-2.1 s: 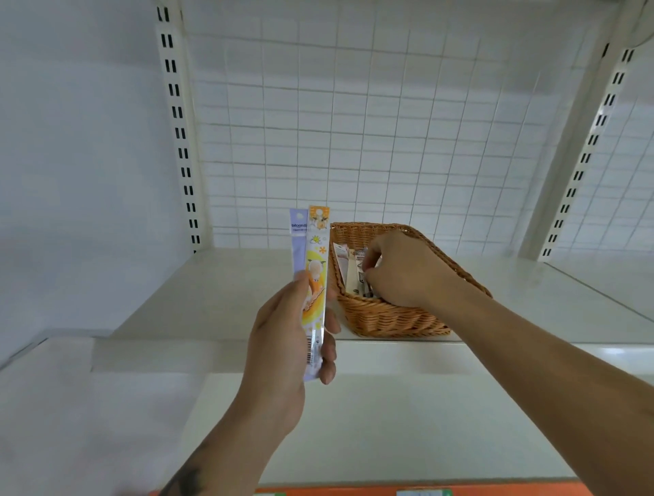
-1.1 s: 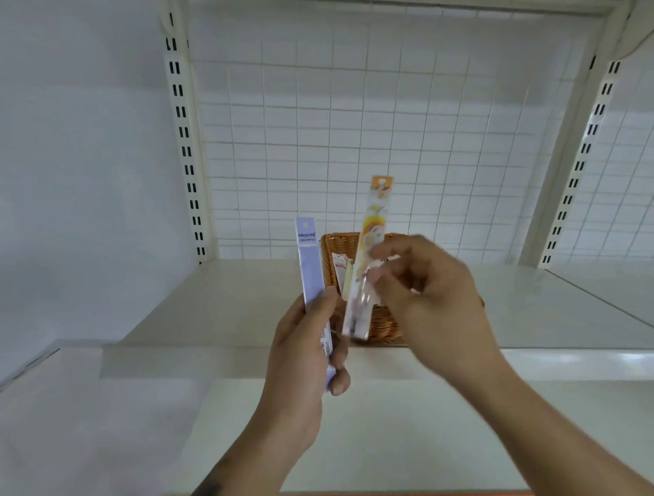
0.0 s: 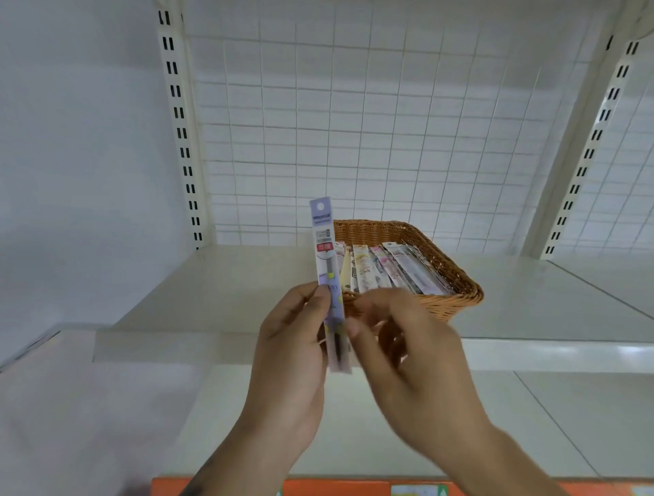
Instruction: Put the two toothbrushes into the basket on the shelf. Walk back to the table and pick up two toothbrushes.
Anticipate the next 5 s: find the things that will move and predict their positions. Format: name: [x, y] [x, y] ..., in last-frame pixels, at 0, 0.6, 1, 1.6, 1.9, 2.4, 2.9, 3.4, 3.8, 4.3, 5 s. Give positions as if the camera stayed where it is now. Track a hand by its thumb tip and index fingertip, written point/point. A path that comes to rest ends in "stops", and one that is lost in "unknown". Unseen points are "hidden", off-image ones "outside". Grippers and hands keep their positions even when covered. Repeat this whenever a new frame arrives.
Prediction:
purple toothbrush packet: [330, 284] [383, 248] [377, 270] [384, 278] hidden hidden hidden hidden hidden hidden hidden
left hand: [326, 291]/[351, 295] [332, 333]/[317, 296] [329, 339]/[318, 315] [340, 377]/[320, 334] outside unknown
right hand: [354, 320]/[354, 312] [389, 241]/[386, 240] [388, 264]/[376, 268] [413, 361]/[412, 337] outside/[393, 487] unknown

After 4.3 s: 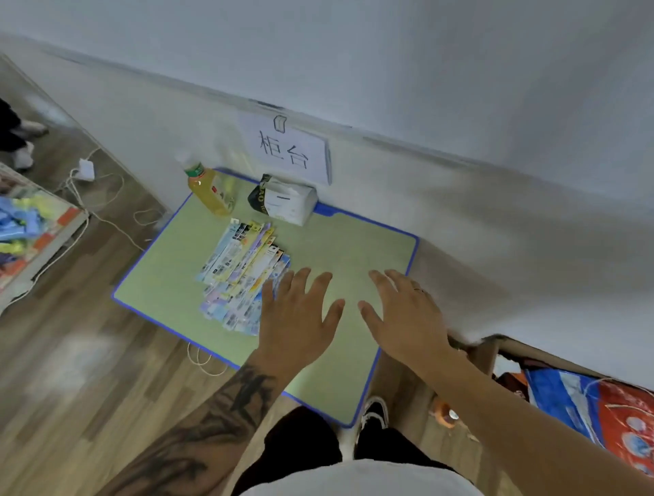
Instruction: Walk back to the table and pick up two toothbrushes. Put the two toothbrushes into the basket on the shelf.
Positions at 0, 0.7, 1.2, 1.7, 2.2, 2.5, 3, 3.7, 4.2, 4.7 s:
blue cartoon toothbrush packet: [277, 299] [277, 299] [286, 304] [246, 291] [218, 287] [219, 289] [258, 306] outside hidden hidden
white toothbrush packet: hidden [259, 259] [259, 259] [259, 259] [254, 271] [256, 278] [273, 324] outside hidden hidden
left hand: [339, 301]/[325, 279] [264, 278]/[266, 259] [253, 295]/[261, 276] [240, 288]/[242, 295] [211, 286]/[209, 296] [212, 287]/[209, 297] [248, 312]/[248, 316] outside unknown
right hand: [361, 299]/[373, 268] [274, 296]/[289, 299] [284, 313]/[285, 319] [240, 300]/[242, 304] [246, 281]/[254, 290] [252, 287]/[249, 295] [265, 338]/[278, 334] outside unknown

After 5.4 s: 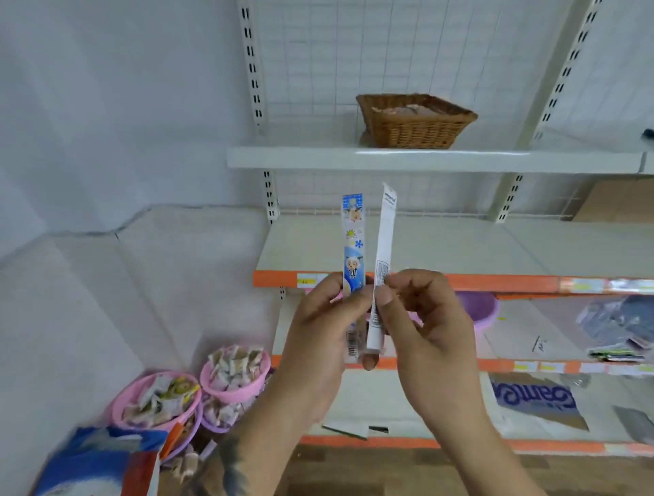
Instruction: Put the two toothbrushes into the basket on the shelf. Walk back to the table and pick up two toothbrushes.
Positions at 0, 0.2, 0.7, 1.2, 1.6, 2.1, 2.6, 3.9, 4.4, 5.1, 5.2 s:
blue cartoon toothbrush packet: [354, 276] [380, 192] [395, 96] [368, 93] [370, 99] [393, 80] [435, 95] hidden hidden hidden hidden
white toothbrush packet: [382, 268] [409, 181] [428, 91] [414, 108] [416, 108] [420, 92] [420, 92] hidden hidden hidden hidden
left hand: [373, 292]/[383, 284] [399, 203]/[403, 210] [418, 101]/[412, 112] [373, 97]/[379, 106] [368, 97]/[382, 112] [388, 101]/[404, 101] [371, 139]/[358, 144] [400, 230]/[379, 207] [358, 438]/[312, 402] unknown
right hand: [383, 293]/[388, 290] [407, 206]/[411, 205] [433, 105]/[435, 83] [423, 105]/[412, 101] [417, 92]/[418, 99] [397, 108]/[396, 101] [439, 90]/[434, 92] [432, 227]/[429, 207] [389, 411]/[372, 357] unknown

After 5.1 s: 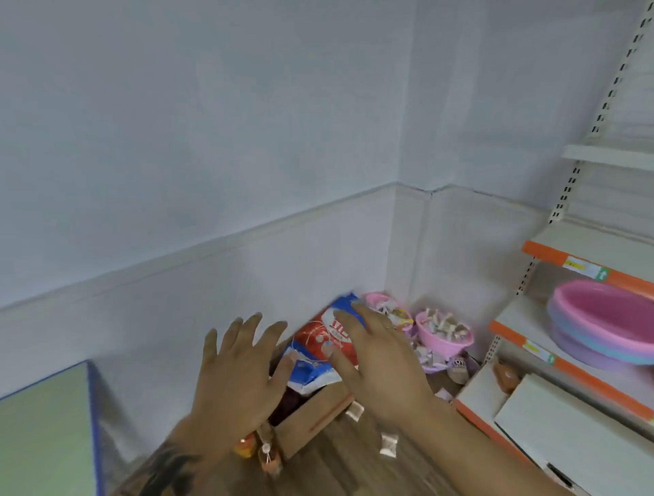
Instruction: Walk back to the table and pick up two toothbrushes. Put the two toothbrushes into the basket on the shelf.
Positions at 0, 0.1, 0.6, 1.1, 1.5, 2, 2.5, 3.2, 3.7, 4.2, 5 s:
left hand: [291, 351]/[284, 319] [249, 366]/[246, 337] [81, 393]/[78, 368] outside outside outside outside outside outside outside outside
right hand: [330, 346]/[336, 314] [281, 357]/[294, 321] [121, 386]/[145, 358] [28, 422]/[46, 399] [1, 480]/[16, 457] outside outside outside outside outside outside

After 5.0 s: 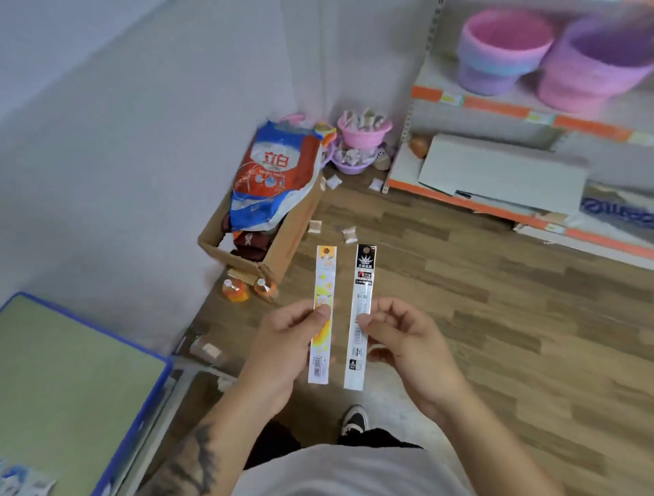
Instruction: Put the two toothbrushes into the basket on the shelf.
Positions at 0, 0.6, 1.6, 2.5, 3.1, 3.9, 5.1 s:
orange cartoon toothbrush packet: [322, 314] [472, 199] [524, 22] outside outside outside outside
black-topped white toothbrush packet: [360, 317] [497, 213] [544, 38] outside outside outside outside
left hand: [326, 311]/[340, 306] [472, 204]/[479, 208] [522, 32]/[528, 34] outside outside outside outside
right hand: [361, 322]/[360, 319] [493, 223]/[492, 223] [546, 46]/[541, 47] outside outside outside outside

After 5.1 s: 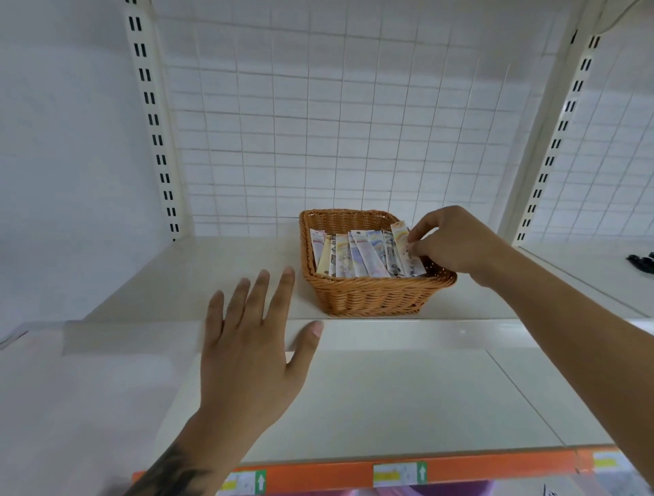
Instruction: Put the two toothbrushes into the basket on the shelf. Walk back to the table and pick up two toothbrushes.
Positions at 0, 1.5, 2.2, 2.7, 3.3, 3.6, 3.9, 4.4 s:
left hand: [312, 321]/[285, 277] outside unknown
right hand: [415, 245]/[407, 246] outside unknown

